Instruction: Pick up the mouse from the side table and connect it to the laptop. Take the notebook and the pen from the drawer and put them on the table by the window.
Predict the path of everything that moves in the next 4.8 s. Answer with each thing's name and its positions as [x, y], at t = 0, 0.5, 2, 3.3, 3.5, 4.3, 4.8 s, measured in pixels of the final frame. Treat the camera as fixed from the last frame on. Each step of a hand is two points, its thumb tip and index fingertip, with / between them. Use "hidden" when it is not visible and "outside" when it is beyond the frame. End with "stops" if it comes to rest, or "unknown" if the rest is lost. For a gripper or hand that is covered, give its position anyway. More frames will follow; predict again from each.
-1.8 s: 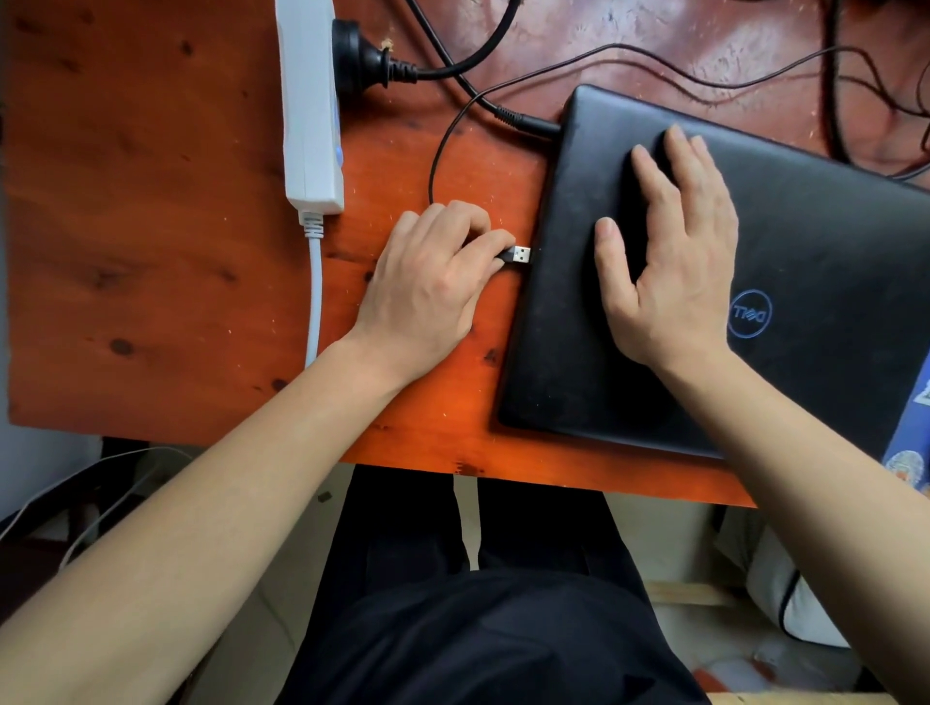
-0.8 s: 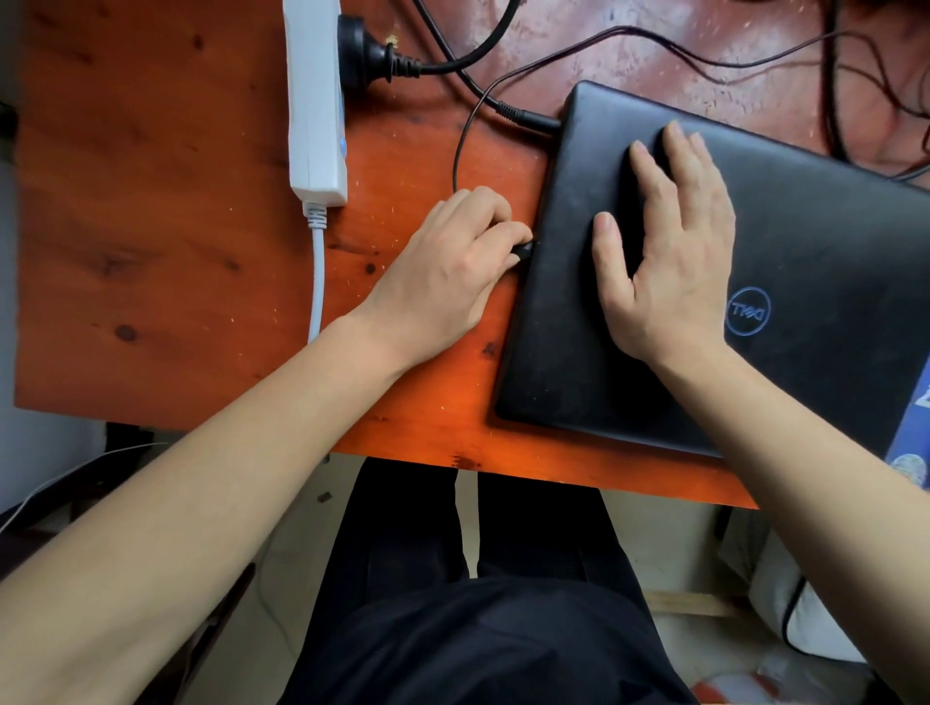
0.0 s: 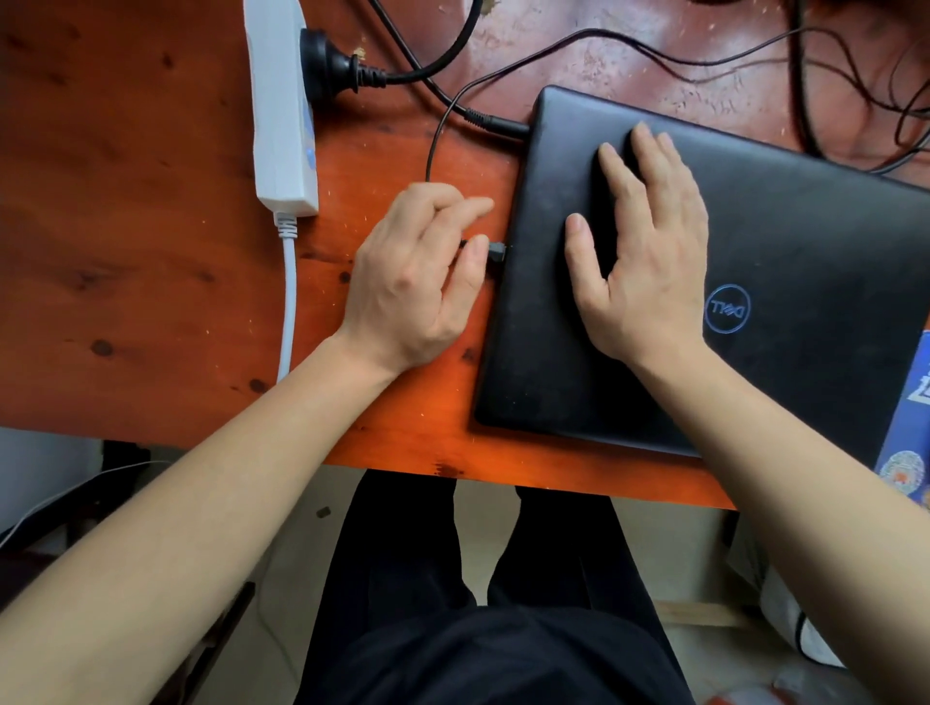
left hand: [470, 225]/[471, 197] [444, 243]/[419, 218] unknown
right hand: [585, 213]/[624, 147] [583, 236]/[609, 164] unknown

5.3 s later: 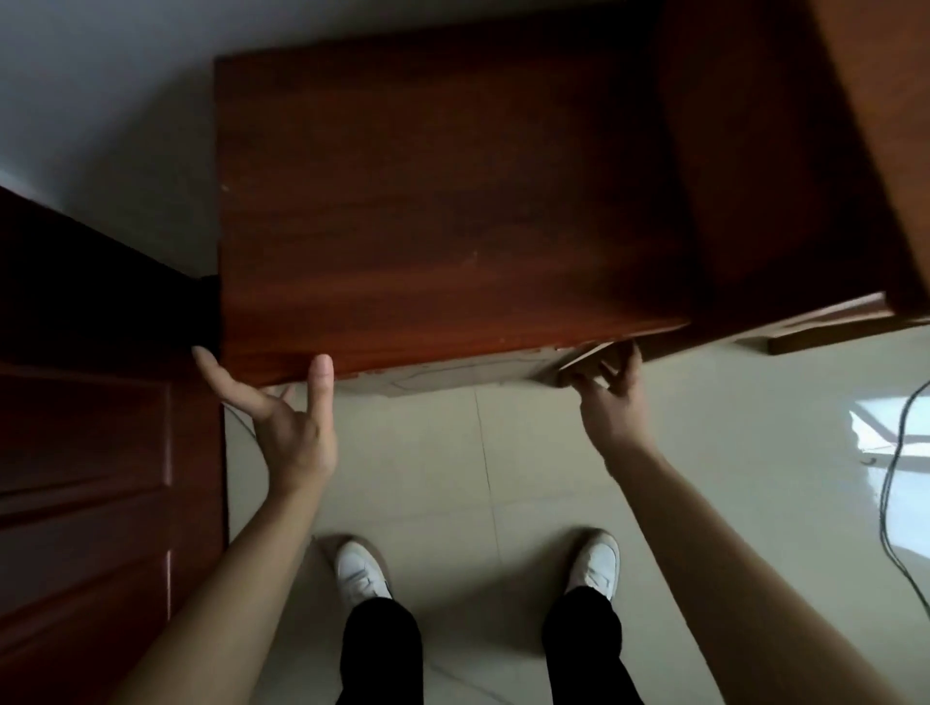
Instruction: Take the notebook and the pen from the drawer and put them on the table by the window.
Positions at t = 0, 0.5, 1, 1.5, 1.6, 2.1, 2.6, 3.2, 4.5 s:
wooden drawer: [458, 369] [458, 369] [451, 364] [475, 412] [477, 410] [471, 427] stops
grey ring-bound notebook: hidden hidden hidden [474, 386] [474, 386] [474, 386] [471, 391] [480, 403] [363, 249]
left hand: [315, 346]/[198, 348] [321, 377]/[321, 365] [358, 403]/[315, 391] [359, 486]/[333, 470] [347, 497]/[334, 482] [357, 434]/[338, 397] [404, 405]/[377, 390] [364, 395]/[380, 429] [257, 320]/[166, 311]
right hand: [572, 382]/[602, 337] [571, 383]/[591, 340] [570, 380]/[601, 345] [576, 493]/[606, 449] [581, 490]/[607, 447] [603, 425]/[608, 393] [546, 398]/[555, 405] [576, 378]/[580, 415] [529, 472]/[530, 466]

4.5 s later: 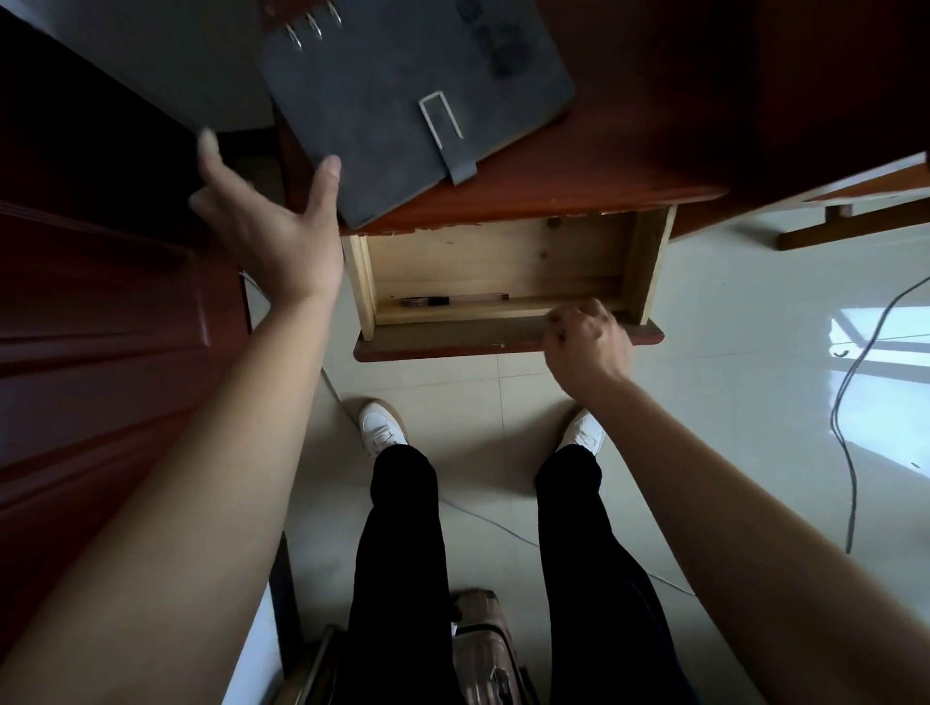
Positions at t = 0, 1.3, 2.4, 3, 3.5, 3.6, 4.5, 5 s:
wooden drawer: [506, 288] [507, 285] [500, 231] [449, 232] [449, 232] [449, 232] [449, 232] hidden
grey ring-bound notebook: [414, 87] [409, 93] [409, 93] [425, 79] [453, 218] [463, 253] hidden hidden
black and silver pen: [450, 299] [624, 309] [679, 181] [588, 137] [574, 209] [587, 222] hidden hidden
left hand: [324, 156]/[227, 142] [390, 318]/[411, 338] [377, 248]/[377, 252] [427, 46]/outside [447, 228]/[360, 163] [447, 264]/[392, 203] unknown
right hand: [556, 328]/[554, 325] [628, 337]/[591, 354] [645, 206]/[608, 224] [567, 166]/[547, 169] [562, 203]/[538, 187] [573, 218]/[547, 206] unknown

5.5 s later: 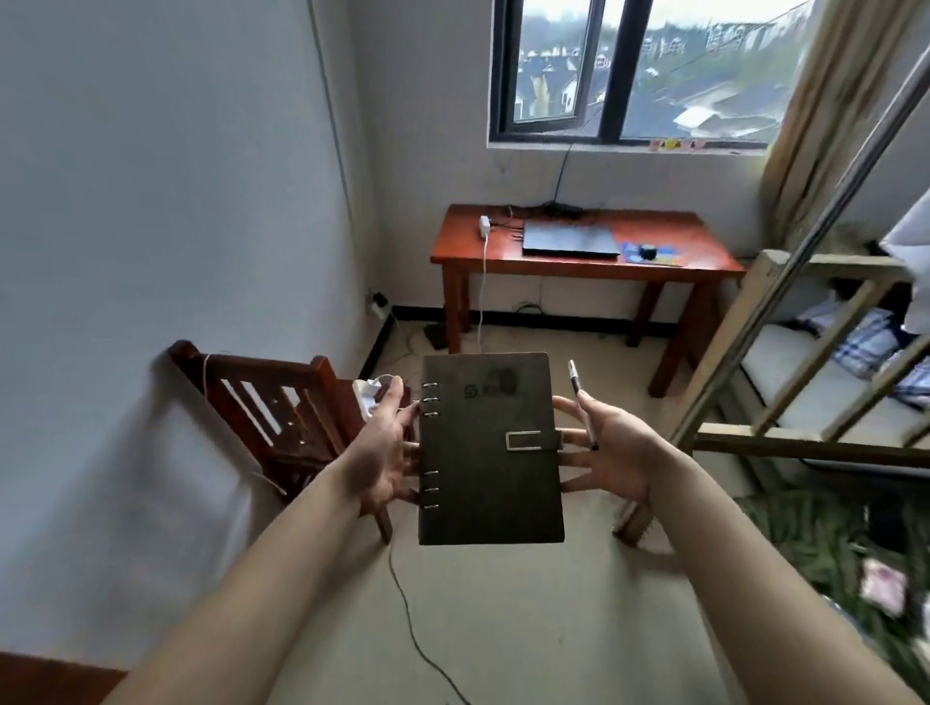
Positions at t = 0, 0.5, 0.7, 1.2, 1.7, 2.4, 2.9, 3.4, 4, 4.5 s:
grey ring-bound notebook: [490, 448] [597, 304] [616, 251] [624, 208] [670, 181] [679, 214] [684, 231] stops
black and silver pen: [581, 403] [660, 285] [671, 232] [664, 190] [707, 171] [706, 205] [711, 219] [692, 220] [648, 226] [644, 231]
left hand: [398, 378]/[446, 399] [559, 247]/[560, 270] [579, 201]/[585, 220] [598, 171]/[602, 184] [652, 149]/[664, 158] [663, 192]/[672, 198] [671, 206]/[680, 215] [654, 214]/[642, 216] [620, 241]/[607, 232] [619, 242]/[608, 231]
right hand: [581, 391]/[545, 402] [659, 275]/[633, 283] [669, 224]/[645, 231] [663, 184]/[644, 190] [706, 168]/[690, 169] [702, 201]/[691, 210] [707, 218]/[701, 224] [695, 222]/[686, 225] [649, 228]/[651, 231] [646, 234]/[653, 236]

